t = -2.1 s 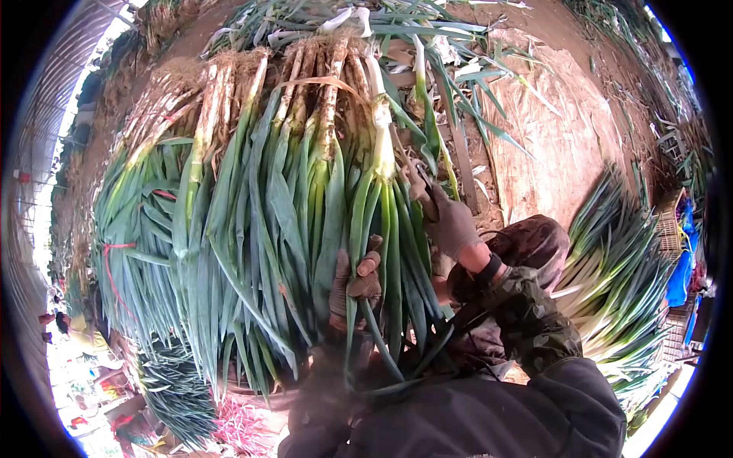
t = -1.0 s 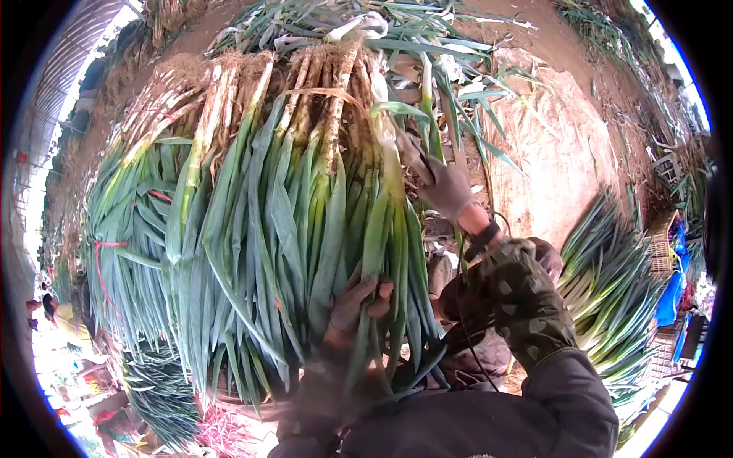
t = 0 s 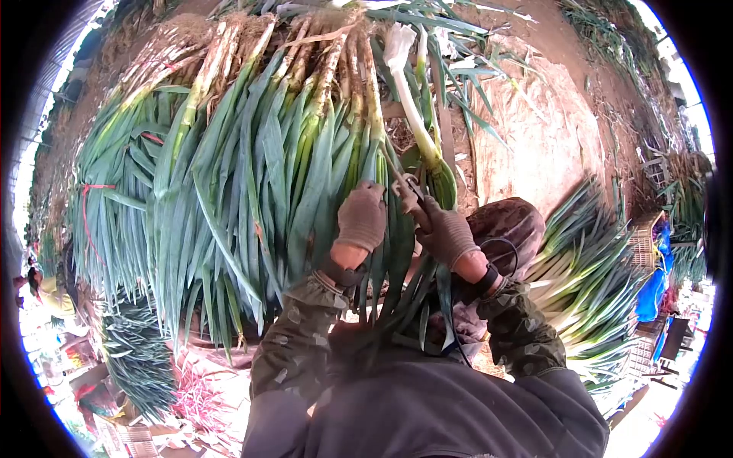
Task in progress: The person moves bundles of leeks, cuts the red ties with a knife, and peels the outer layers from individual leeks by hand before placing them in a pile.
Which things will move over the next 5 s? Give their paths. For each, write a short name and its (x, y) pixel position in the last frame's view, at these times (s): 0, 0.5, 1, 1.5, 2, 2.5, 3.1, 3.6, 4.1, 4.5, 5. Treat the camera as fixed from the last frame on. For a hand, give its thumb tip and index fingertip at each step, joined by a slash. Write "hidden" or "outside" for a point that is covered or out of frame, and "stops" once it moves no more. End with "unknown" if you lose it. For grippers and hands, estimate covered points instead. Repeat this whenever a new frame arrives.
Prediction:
handheld peeling tool with thin metal tip: (410, 199) (404, 160) (395, 109) (392, 78) (419, 94) (472, 177) (396, 201) (390, 165) (381, 115) (380, 93) (386, 83)
leek: (381, 160) (377, 149) (379, 131) (384, 135) (395, 151) (441, 178) (400, 174) stops
leek: hidden hidden hidden hidden (359, 138) (359, 138) (355, 159) (356, 141) (360, 132) (367, 139) (383, 151)
left hand: (379, 201)/(380, 195) (376, 163)/(374, 152) (386, 144)/(380, 141) (383, 143)/(379, 139) (400, 158)/(379, 143) (443, 193)/(427, 172) (352, 183)/(350, 176) (360, 160)/(359, 152) (368, 140)/(362, 137) (369, 140)/(363, 137) (387, 158)/(378, 148)
right hand: (421, 223)/(428, 206) (416, 181)/(422, 171) (404, 129)/(412, 120) (392, 98)/(403, 92) (415, 118)/(420, 121) (466, 215)/(466, 201) (410, 231)/(417, 211) (403, 185)/(412, 176) (387, 127)/(399, 130) (386, 110)/(392, 105) (388, 97)/(397, 97)

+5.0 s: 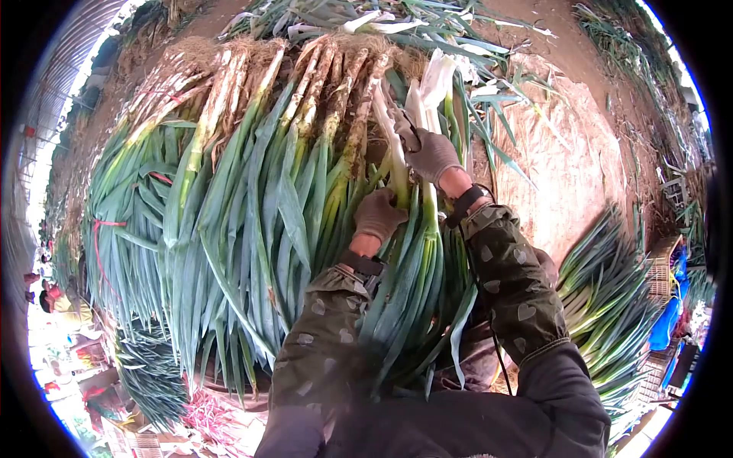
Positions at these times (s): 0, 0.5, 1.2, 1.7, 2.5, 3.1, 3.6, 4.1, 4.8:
handheld peeling tool with thin metal tip: (404, 129) (442, 185) (483, 271) (380, 256) (364, 219) (374, 154) (386, 129) (410, 200) (446, 185)
leek: (401, 195) (420, 210) (435, 219) (407, 206) (407, 206) (407, 206) (407, 206) hidden hidden
leek: (339, 189) (339, 189) (339, 189) (332, 196) (332, 176) (352, 174) (364, 200) (372, 215) (432, 276)
left hand: (404, 213)/(395, 200) (422, 236)/(415, 224) (435, 245)/(424, 237) (323, 212)/(325, 210) (340, 193)/(335, 185) (351, 189)/(345, 185) (378, 206)/(353, 196) (392, 218)/(358, 194) (446, 270)/(432, 255)
right hand: (407, 147)/(416, 144) (443, 211)/(450, 200) (476, 307)/(483, 279) (376, 296)/(394, 257) (360, 251)/(377, 223) (371, 178)/(388, 163) (381, 150)/(401, 143) (409, 232)/(424, 208) (434, 225)/(445, 200)

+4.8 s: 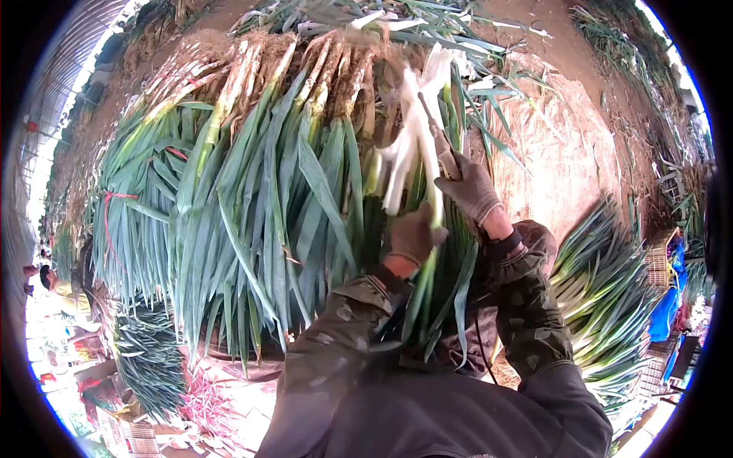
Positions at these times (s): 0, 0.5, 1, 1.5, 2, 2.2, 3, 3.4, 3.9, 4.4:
handheld peeling tool with thin metal tip: (443, 151) (409, 187) (405, 207) (397, 218) (398, 213) (405, 209) (388, 202) (387, 159) (387, 123) (394, 106)
leek: (434, 223) (424, 247) stops
leek: hidden (340, 133) (335, 155) (364, 176) (364, 173) (363, 178) (361, 178) (364, 168) (370, 165) (382, 180)
left hand: (447, 234)/(432, 220) (420, 238)/(414, 229) (346, 184)/(346, 180) (383, 218)/(383, 217) (376, 192)/(367, 179) (401, 206)/(401, 198) (356, 182)/(358, 172) (365, 171)/(359, 166) (376, 175)/(369, 167) (387, 194)/(383, 188)
right hand: (434, 186)/(443, 166) (416, 224)/(424, 205) (411, 236)/(417, 215) (411, 248)/(414, 227) (407, 242)/(414, 219) (412, 241)/(418, 219) (400, 229)/(408, 212) (394, 187)/(405, 171) (392, 138)/(404, 137) (398, 129)/(407, 121)

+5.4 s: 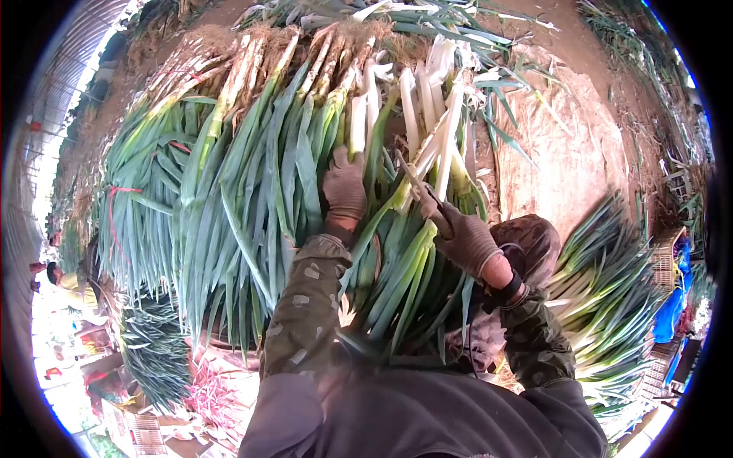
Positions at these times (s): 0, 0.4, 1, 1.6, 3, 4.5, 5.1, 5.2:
handheld peeling tool with thin metal tip: (426, 200) (420, 216) (433, 240) (440, 145) (383, 138) (387, 130) (400, 178) (382, 184)
leek: (355, 158) (360, 169) (374, 182) (404, 203) (379, 187) (379, 187) hidden hidden
leek: hidden hidden (346, 119) (346, 119) (356, 122) (365, 150) (367, 180) (367, 180)
left hand: (355, 167)/(357, 162) (368, 184)/(360, 179) (382, 191)/(357, 173) (401, 205)/(383, 188) (373, 131)/(361, 128) (377, 163)/(359, 155) (371, 178)/(363, 171) (342, 160)/(332, 154)
right hand: (437, 237)/(441, 214) (431, 247)/(434, 223) (443, 274)/(445, 245) (436, 179)/(442, 158) (389, 157)/(400, 149) (394, 156)/(405, 145) (407, 215)/(409, 190) (397, 213)/(397, 191)

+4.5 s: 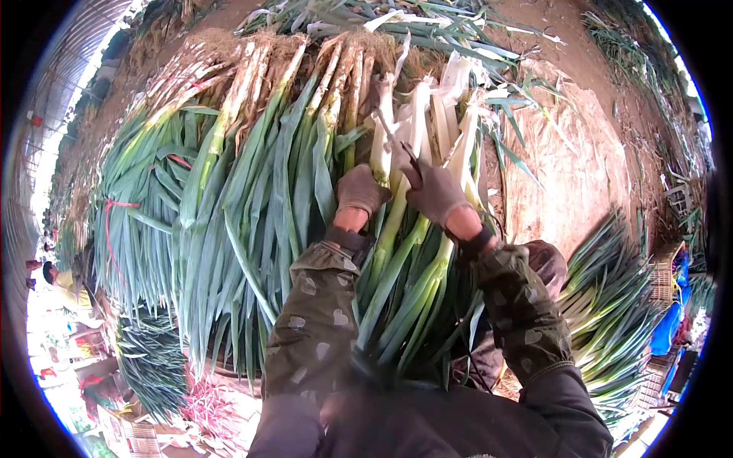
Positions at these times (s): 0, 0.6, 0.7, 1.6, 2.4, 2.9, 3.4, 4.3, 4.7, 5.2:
handheld peeling tool with thin metal tip: (403, 158) (417, 213) (398, 218) (401, 211) (383, 135) (378, 120) (395, 128) (425, 230) (366, 220) (362, 184)
leek: (379, 177) (380, 210) (380, 210) (380, 210) hidden hidden hidden hidden hidden hidden
leek: (349, 155) (349, 155) (346, 168) (357, 185) (362, 198) (365, 210) (378, 224) (410, 238) (381, 227) (381, 227)
leek: hidden hidden hidden (326, 155) (326, 155) (326, 155) (326, 155) (326, 155) (327, 179) (329, 168)
left hand: (390, 190)/(371, 180) (383, 206)/(375, 198) (354, 187)/(343, 179) (360, 204)/(349, 194) (364, 221)/(353, 204) (366, 232)/(355, 216) (375, 258)/(368, 244) (412, 276)/(405, 269) (344, 262)/(340, 253) (346, 205)/(344, 194)
right hand: (411, 186)/(422, 175) (424, 252)/(426, 224) (413, 250)/(414, 225) (411, 243)/(419, 217) (392, 160)/(400, 152) (382, 143)/(394, 140) (401, 155)/(407, 150) (425, 272)/(430, 232) (380, 258)/(387, 234) (369, 211)/(382, 199)

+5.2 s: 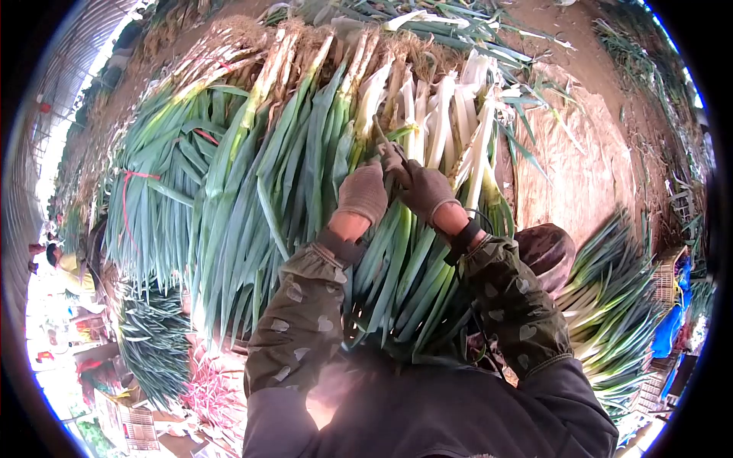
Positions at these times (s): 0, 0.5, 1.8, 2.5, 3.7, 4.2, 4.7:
handheld peeling tool with thin metal tip: (393, 159) (392, 133) (430, 97) (473, 216) (454, 218) (444, 125) (459, 128)
leek: (359, 147) (360, 134) (387, 159) (393, 177) (381, 186) (393, 174) (391, 175)
left hand: (377, 178)/(375, 168) (381, 143)/(376, 128) (406, 128)/(392, 128) (409, 136)/(411, 137) (408, 174)/(392, 153) (415, 178)/(403, 156) (409, 181)/(397, 158)
right hand: (399, 185)/(411, 175) (398, 158)/(401, 143) (432, 119)/(439, 112) (476, 259)/(482, 218) (460, 250)/(465, 226) (445, 154)/(452, 145) (457, 156)/(462, 147)

